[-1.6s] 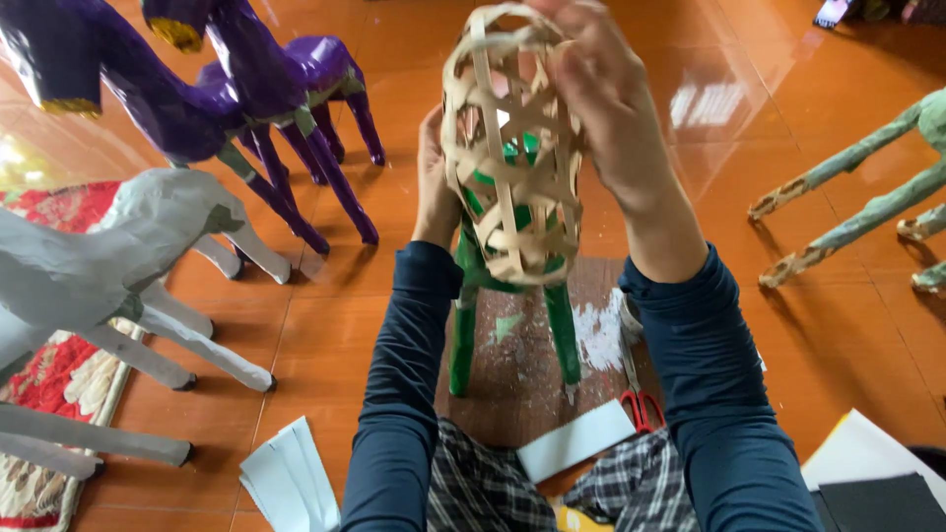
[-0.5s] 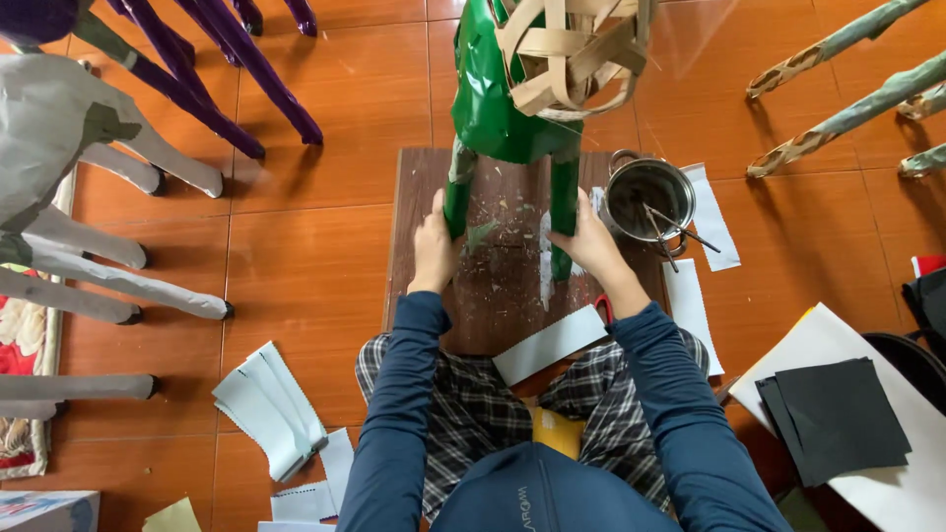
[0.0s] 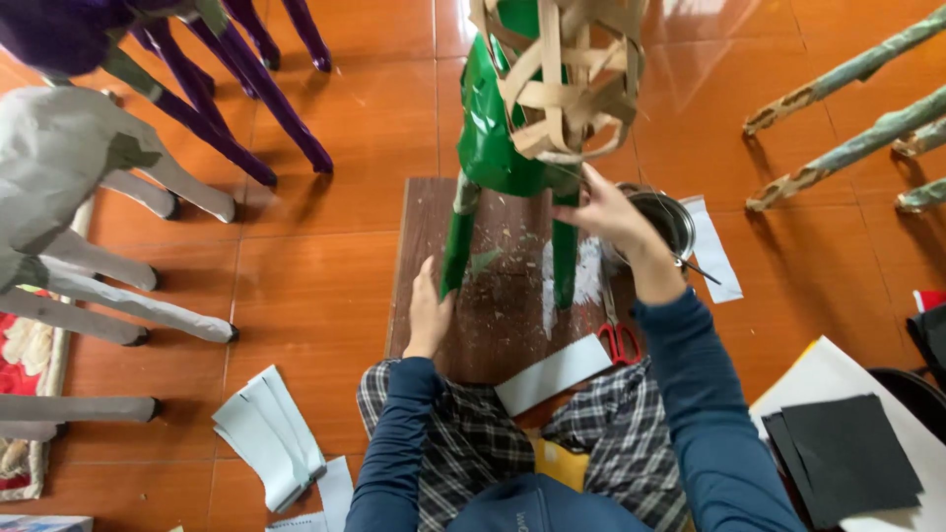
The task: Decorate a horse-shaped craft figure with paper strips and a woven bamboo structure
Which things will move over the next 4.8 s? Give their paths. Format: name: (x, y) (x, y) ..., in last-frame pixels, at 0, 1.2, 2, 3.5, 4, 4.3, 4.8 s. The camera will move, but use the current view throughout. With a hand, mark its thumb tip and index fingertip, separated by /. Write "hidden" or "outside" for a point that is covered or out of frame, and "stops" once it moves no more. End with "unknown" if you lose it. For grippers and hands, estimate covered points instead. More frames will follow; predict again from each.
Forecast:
green paper horse with woven bamboo head: (520, 126) (673, 204) (530, 124) (525, 128) stops
thin wooden glue stick: hidden hidden hidden hidden (654, 255) (621, 265) (625, 252)
left hand: (451, 294)/(429, 256) (411, 222)/(354, 177) (483, 249)/(469, 216) (482, 258)/(456, 206) (525, 386)/(508, 358) (517, 379)/(507, 365) (505, 365)/(508, 354)
right hand: (544, 216)/(557, 168) (581, 214)/(574, 199) (554, 205)/(552, 185) (559, 219)/(584, 154) (661, 284)/(666, 271) (623, 307)/(630, 292) (641, 282)/(632, 278)

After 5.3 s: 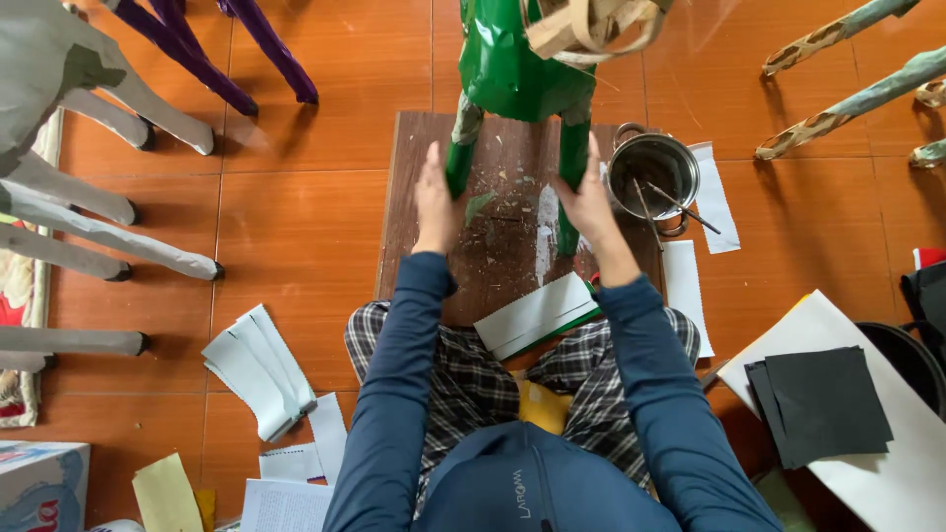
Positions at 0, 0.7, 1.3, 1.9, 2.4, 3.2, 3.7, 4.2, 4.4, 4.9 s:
green paper horse with woven bamboo head: (525, 62) (527, 44) (527, 17) (527, 9) (511, 54) stops
thin wooden glue stick: (649, 216) (649, 216) (649, 216) (649, 216) (638, 183) (618, 232) (506, 250) (501, 311) (511, 331) (507, 242)
single white-backed green paper strip: (532, 310) (532, 310) (532, 310) (532, 310) (541, 301) (486, 280) (484, 265) (484, 236) (488, 233) (500, 260)
left hand: (464, 193)/(431, 144) (463, 160)/(451, 112) (474, 157)/(441, 106) (464, 164)/(439, 111) (507, 308)/(491, 282) (486, 297)/(479, 289) (491, 291)/(476, 288) (486, 267)/(483, 268) (489, 265)/(482, 268) (507, 325)/(497, 290)
right hand: (548, 181)/(588, 127) (548, 143)/(573, 101) (539, 151)/(588, 103) (549, 159)/(582, 107) (622, 201)/(632, 189) (630, 262)/(616, 256) (537, 281)/(525, 266) (543, 357)/(533, 338) (541, 357)/(532, 340) (527, 278)/(525, 264)

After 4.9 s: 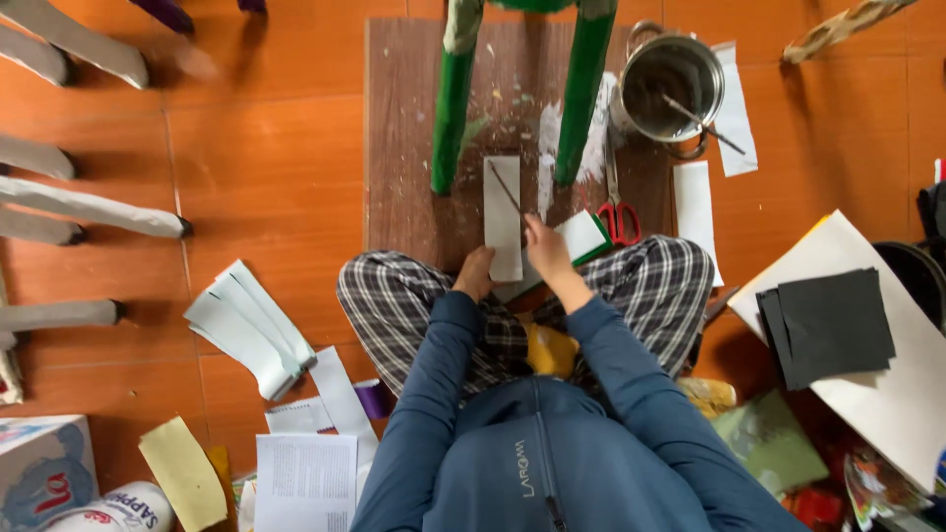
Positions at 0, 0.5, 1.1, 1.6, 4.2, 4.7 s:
thin wooden glue stick: (508, 194) (619, 196) (672, 133) stops
single white-backed green paper strip: (503, 217) (506, 230) (539, 273) (546, 214) (519, 303) (535, 330)
left hand: (512, 278)/(499, 242) (504, 247)/(497, 224) (508, 239)/(518, 195) (562, 247)/(573, 224) (469, 325)/(476, 304) (471, 332)/(479, 315)
right hand: (532, 229)/(528, 214) (627, 228)/(637, 204) (601, 189)/(539, 225) (535, 123)/(523, 125) (586, 303)/(549, 296) (589, 337)/(568, 312)

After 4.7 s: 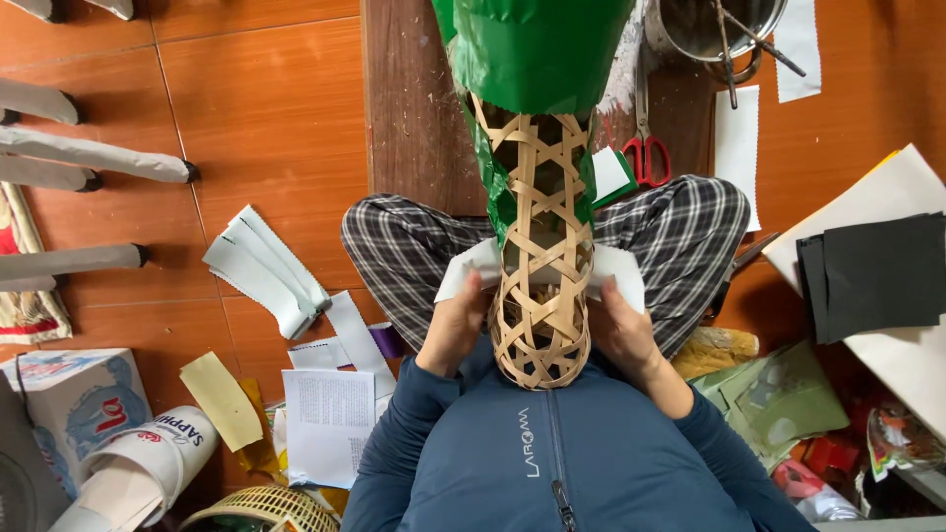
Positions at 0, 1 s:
green paper horse with woven bamboo head: (535, 66) (550, 82)
left hand: (480, 273)/(491, 257) (543, 274)/(520, 249)
right hand: (607, 282)/(587, 256) (577, 280)/(552, 298)

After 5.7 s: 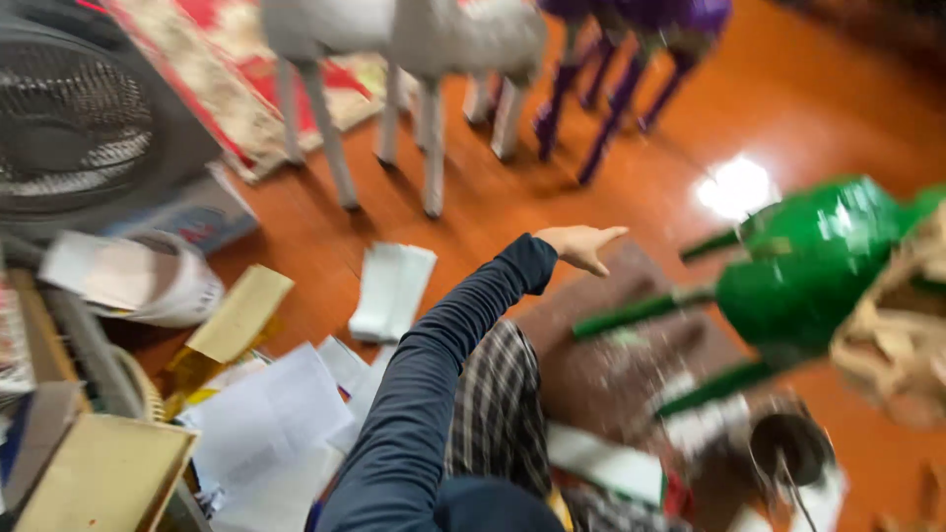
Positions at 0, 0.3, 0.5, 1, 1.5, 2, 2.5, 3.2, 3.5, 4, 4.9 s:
green paper horse with woven bamboo head: (813, 273) (798, 242) (796, 250) (806, 256) (814, 272) (832, 288) (832, 288) (835, 285) (828, 287) (797, 277) (842, 279)
left hand: (607, 274)/(624, 225) (645, 330)/(663, 277) (640, 332)/(657, 295) (632, 324)/(651, 288) (632, 334)/(654, 300) (625, 326)/(643, 284) (829, 258)/(853, 175) (688, 312)/(700, 290) (693, 312)/(704, 287) (694, 313)/(705, 286) (875, 298)/(916, 250)

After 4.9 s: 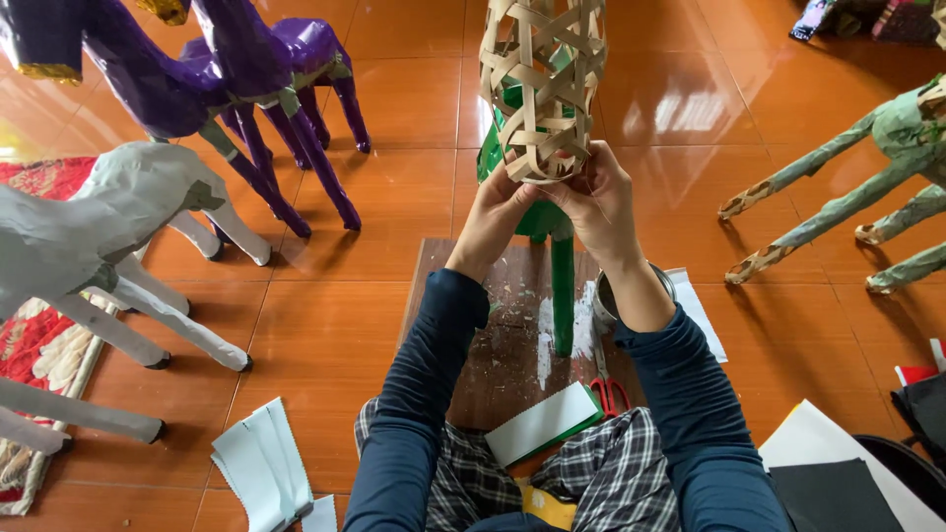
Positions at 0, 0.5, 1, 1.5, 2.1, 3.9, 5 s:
green paper horse with woven bamboo head: (529, 177) (462, 334) stops
gold foil piece with pale yellow backing: outside outside outside hidden hidden (213, 516) (492, 420)
left hand: (532, 185)/(526, 141) (445, 253)/(437, 221) outside outside outside (280, 469)/(274, 455) (457, 376)/(463, 356)
right hand: (530, 178)/(557, 154) (570, 243)/(578, 211) (567, 362)/(568, 361) (551, 367)/(551, 370) (534, 361)/(532, 365) unknown

